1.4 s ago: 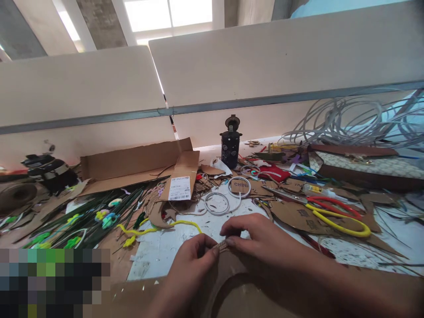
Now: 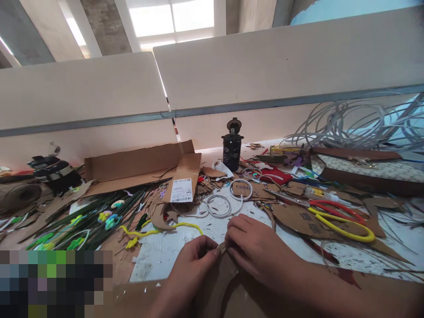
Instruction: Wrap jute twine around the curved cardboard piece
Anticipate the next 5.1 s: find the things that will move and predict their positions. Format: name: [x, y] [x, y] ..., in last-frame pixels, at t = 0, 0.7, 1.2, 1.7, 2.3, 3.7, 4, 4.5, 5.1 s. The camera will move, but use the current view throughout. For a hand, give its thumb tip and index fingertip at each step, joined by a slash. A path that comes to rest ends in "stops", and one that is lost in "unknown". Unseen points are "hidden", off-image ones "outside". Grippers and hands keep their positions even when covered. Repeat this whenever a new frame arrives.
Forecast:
curved cardboard piece: [223, 269] [225, 273] [226, 268] [227, 266] [223, 267] [225, 265] [225, 266] [225, 265] [222, 260]
jute twine strand: [223, 248] [224, 250] [224, 246] [225, 246] [222, 245] [222, 246] [223, 246] [223, 244] [222, 239]
left hand: [226, 251]/[220, 255] [230, 248]/[223, 256] [229, 251]/[221, 258] [228, 250]/[222, 257] [226, 249]/[217, 254] [231, 248]/[222, 255] [228, 247]/[221, 257] [227, 247]/[220, 256] [222, 242]/[215, 250]
right hand: [233, 242]/[231, 249] [234, 250]/[227, 245] [235, 250]/[226, 242] [236, 250]/[227, 242] [235, 245]/[230, 249] [233, 249]/[226, 246] [232, 250]/[225, 245] [233, 249]/[226, 243] [235, 241]/[230, 236]

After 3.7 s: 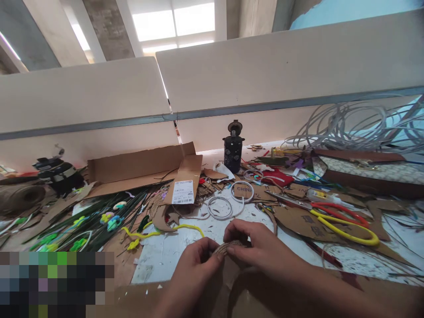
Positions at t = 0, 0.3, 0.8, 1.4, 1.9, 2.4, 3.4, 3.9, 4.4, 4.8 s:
curved cardboard piece: [227, 268] [227, 268] [226, 267] [223, 262] [224, 265] [222, 263] [218, 271] stops
left hand: [232, 250]/[224, 258] [229, 250]/[223, 259] [228, 249]/[221, 259] [223, 244]/[216, 252] [223, 251]/[224, 256] [221, 247]/[218, 254] [225, 243]/[220, 248] [224, 242]/[218, 248] stops
right hand: [235, 252]/[228, 248] [234, 252]/[226, 247] [235, 252]/[227, 245] [236, 244]/[232, 238] [239, 247]/[233, 246] [234, 246]/[230, 243] [232, 240]/[229, 247] [232, 244]/[226, 247] [232, 240]/[227, 242] [230, 244]/[229, 245]

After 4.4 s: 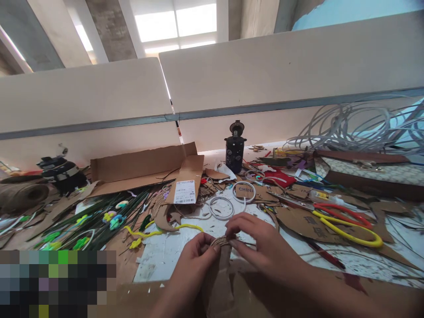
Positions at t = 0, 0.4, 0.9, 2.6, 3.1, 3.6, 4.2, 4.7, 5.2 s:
curved cardboard piece: [219, 272] [219, 272] [218, 272] [219, 269] [213, 261] [207, 254] [211, 281] [216, 288] [218, 287]
scissors with red and yellow handles: [321, 213] [321, 213] [321, 213] [321, 213] [322, 210] [319, 215] [347, 264] [303, 265] [267, 266]
jute twine strand: [223, 241] [225, 241] [225, 241] [223, 248] [235, 246] [247, 243] [249, 251] [234, 240] [233, 238]
left hand: [226, 243]/[217, 248] [226, 244]/[218, 250] [224, 242]/[221, 249] [234, 249]/[225, 262] unknown
right hand: [234, 240]/[229, 241] [232, 244]/[231, 244] [230, 245]/[230, 247] [227, 255]/[225, 251] [327, 215]/[312, 207] [343, 226]/[329, 208] [345, 284]/[317, 240] unknown

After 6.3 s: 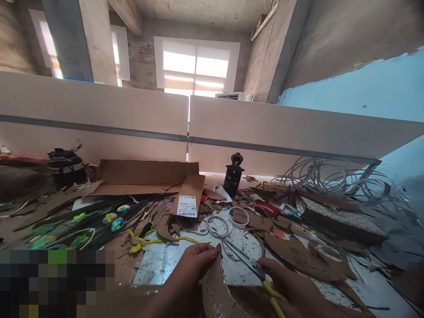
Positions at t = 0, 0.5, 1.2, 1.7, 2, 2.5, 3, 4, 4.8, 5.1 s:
curved cardboard piece: [216, 293] [212, 282] [213, 289] [218, 260] [221, 263] [219, 255] [223, 243] [226, 225] [223, 249] [224, 251]
left hand: [220, 249]/[217, 255] [221, 246]/[217, 254] [227, 254]/[222, 250] [221, 244]/[216, 255] [225, 249]/[218, 262] [222, 245]/[212, 258] [218, 245]/[217, 255] [210, 235]/[204, 244] [216, 242]/[210, 254] [215, 244]/[213, 253]

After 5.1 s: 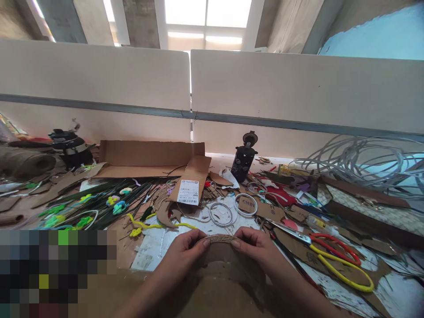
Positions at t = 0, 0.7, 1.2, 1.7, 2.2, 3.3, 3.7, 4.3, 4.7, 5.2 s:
curved cardboard piece: [222, 247] [228, 235] [227, 252] [231, 247] [233, 260] [212, 255] [227, 276] [232, 272] [239, 279] [229, 274]
jute twine strand: hidden hidden hidden hidden hidden [236, 239] [235, 236] [268, 221] [224, 254] [216, 246]
left hand: [213, 240]/[210, 247] [209, 232]/[206, 244] [215, 247]/[211, 256] [216, 243]/[211, 251] [217, 252]/[214, 261] [186, 216]/[180, 216] [207, 235]/[199, 239] [205, 231]/[197, 233] [214, 240]/[207, 243] [217, 244]/[213, 243]
right hand: [231, 240]/[237, 249] [239, 228]/[244, 238] [232, 244]/[231, 247] [231, 237]/[237, 244] [228, 246]/[234, 255] [239, 231]/[236, 235] [237, 235]/[234, 236] [272, 215]/[269, 215] [231, 253]/[228, 254] [224, 246]/[223, 252]

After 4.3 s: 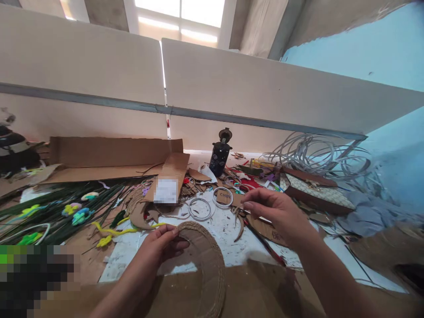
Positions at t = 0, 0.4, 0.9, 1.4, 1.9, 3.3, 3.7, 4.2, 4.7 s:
curved cardboard piece: [211, 263] [216, 269] [207, 267] [208, 269] [208, 269] [209, 268] [210, 269] [210, 272] [210, 275]
jute twine strand: [240, 210] [201, 248] [194, 242] [196, 242] [195, 242] [195, 239] [195, 239] [196, 241] [197, 243]
left hand: [183, 229]/[176, 232] [192, 236]/[185, 240] [195, 240]/[192, 240] [195, 242]/[193, 242] [200, 245]/[195, 244] [202, 240]/[196, 244] [202, 241]/[197, 245] [197, 243]/[199, 245] [197, 242]/[197, 251]
right hand: [243, 205]/[241, 204] [208, 246]/[206, 248] [202, 240]/[201, 246] [205, 243]/[200, 247] [205, 243]/[200, 246] [200, 240]/[204, 236] [202, 243]/[202, 236] [202, 245]/[201, 238] [201, 246]/[200, 240]

